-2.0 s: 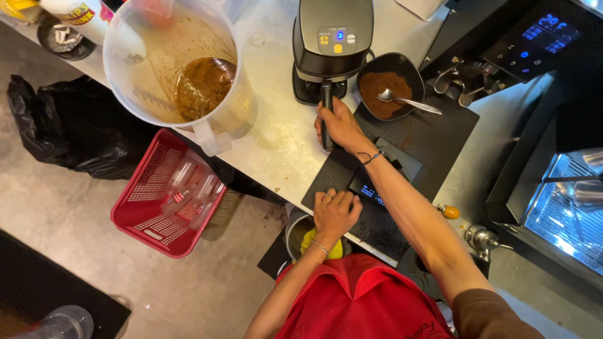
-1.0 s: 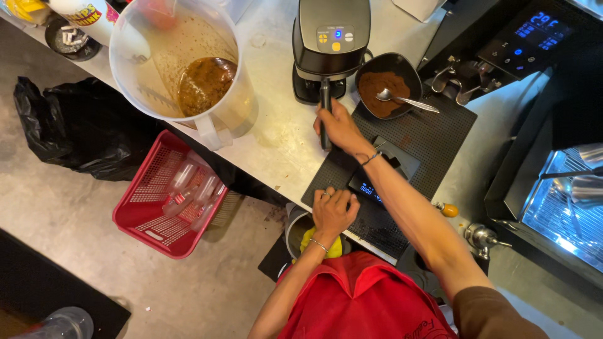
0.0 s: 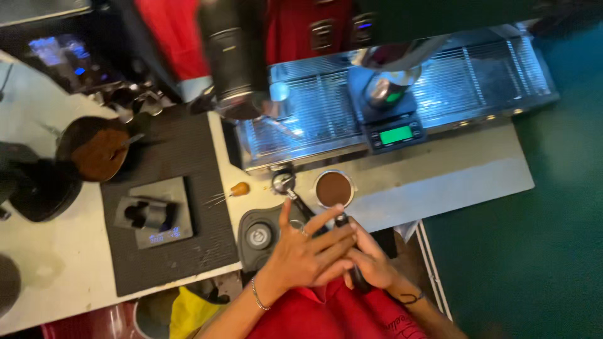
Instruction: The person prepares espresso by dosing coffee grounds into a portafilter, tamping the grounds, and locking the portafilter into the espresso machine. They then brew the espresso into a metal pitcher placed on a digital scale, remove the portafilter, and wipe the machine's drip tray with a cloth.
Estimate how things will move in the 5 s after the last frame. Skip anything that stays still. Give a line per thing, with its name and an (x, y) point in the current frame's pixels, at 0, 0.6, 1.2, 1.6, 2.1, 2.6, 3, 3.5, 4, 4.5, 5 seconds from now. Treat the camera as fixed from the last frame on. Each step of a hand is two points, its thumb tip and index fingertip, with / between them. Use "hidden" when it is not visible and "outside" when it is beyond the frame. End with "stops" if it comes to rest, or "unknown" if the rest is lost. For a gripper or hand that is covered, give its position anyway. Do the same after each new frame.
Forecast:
black-handled portafilter with coffee grounds: (339, 215) (526, 83) (552, 73) (559, 72) (563, 73) (572, 73) stops
black digital scale with green display: (390, 118) (390, 118) (390, 118) (390, 118) (390, 118) (390, 118) (400, 130) (439, 122) (470, 117) stops
steel pitcher with espresso: (388, 89) (388, 89) (388, 89) (388, 89) (388, 89) (388, 89) (399, 90) (446, 85) (485, 80) stops
left hand: (350, 256)/(351, 235) (448, 224)/(447, 220) (431, 220)/(430, 214) (433, 214)/(435, 211) (413, 192)/(412, 181) (392, 157)/(372, 133) (391, 156)/(372, 134) (432, 148)/(410, 126) (462, 134)/(443, 116) (402, 208)/(398, 199) (398, 218)/(395, 210)
right hand: (341, 245)/(332, 221) (502, 99)/(504, 93) (541, 86)/(530, 73) (548, 91)/(580, 85) (570, 84)/(582, 78) (443, 135)/(440, 112) (429, 133)/(427, 110) (469, 131)/(465, 114) (500, 124)/(496, 110) outside outside

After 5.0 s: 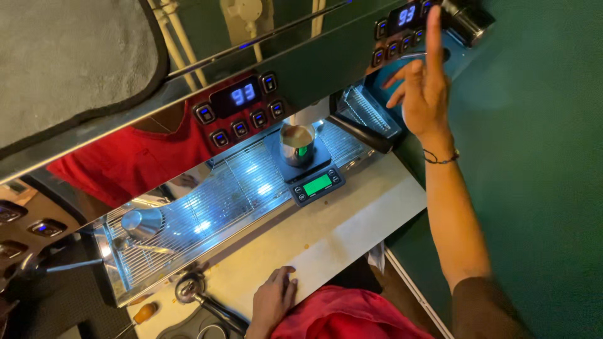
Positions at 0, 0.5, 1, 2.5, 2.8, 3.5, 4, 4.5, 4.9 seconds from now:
empty black-handled portafilter: (207, 301) (207, 301) (207, 301) outside outside outside outside outside outside
metal dosing ring: (212, 333) (212, 333) hidden outside outside outside outside outside outside
left hand: (295, 281)/(293, 272) (293, 281)/(291, 271) (238, 326)/(222, 312) outside outside outside outside outside outside
right hand: (416, 67)/(434, 21) (395, 107)/(398, 100) (232, 301)/(230, 291) outside outside outside outside outside outside

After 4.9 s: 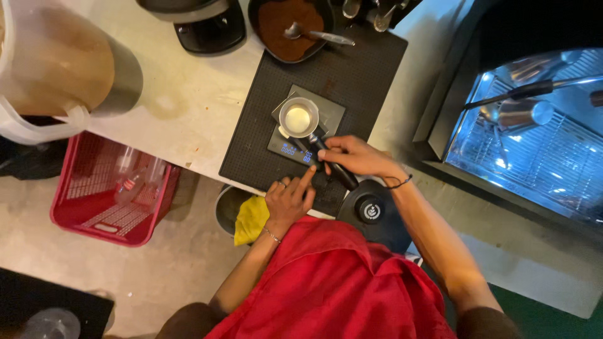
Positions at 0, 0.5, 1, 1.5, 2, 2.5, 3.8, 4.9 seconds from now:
empty black-handled portafilter: (316, 142) (366, 87) (345, 92) (363, 31) (362, 34) stops
metal dosing ring: (299, 117) (364, 49) (335, 59) outside (375, 0) outside stops
left hand: (307, 181)/(315, 165) (307, 182)/(316, 165) (305, 181)/(315, 165) (306, 181)/(315, 165) (308, 181)/(315, 165) (309, 186)/(306, 170) (489, 257)/(490, 244) (483, 253)/(486, 251)
right hand: (322, 156)/(323, 160) (355, 115)/(355, 114) (341, 113)/(343, 117) (346, 49)/(345, 61) (344, 47)/(345, 56) (365, 107)/(372, 93) (531, 283)/(538, 276) (560, 284)/(563, 280)

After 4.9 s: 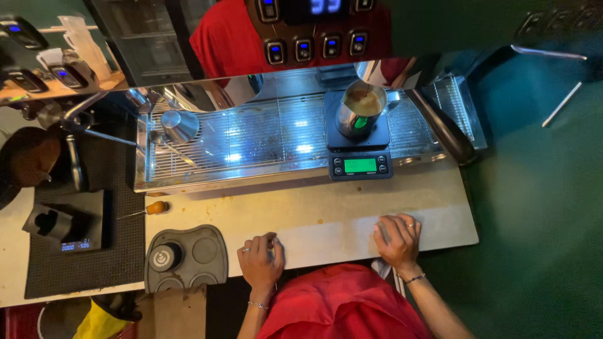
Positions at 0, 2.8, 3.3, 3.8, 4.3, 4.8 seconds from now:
right hand: (377, 225)/(380, 219) outside (394, 222)/(397, 217) (386, 219)/(390, 212) stops

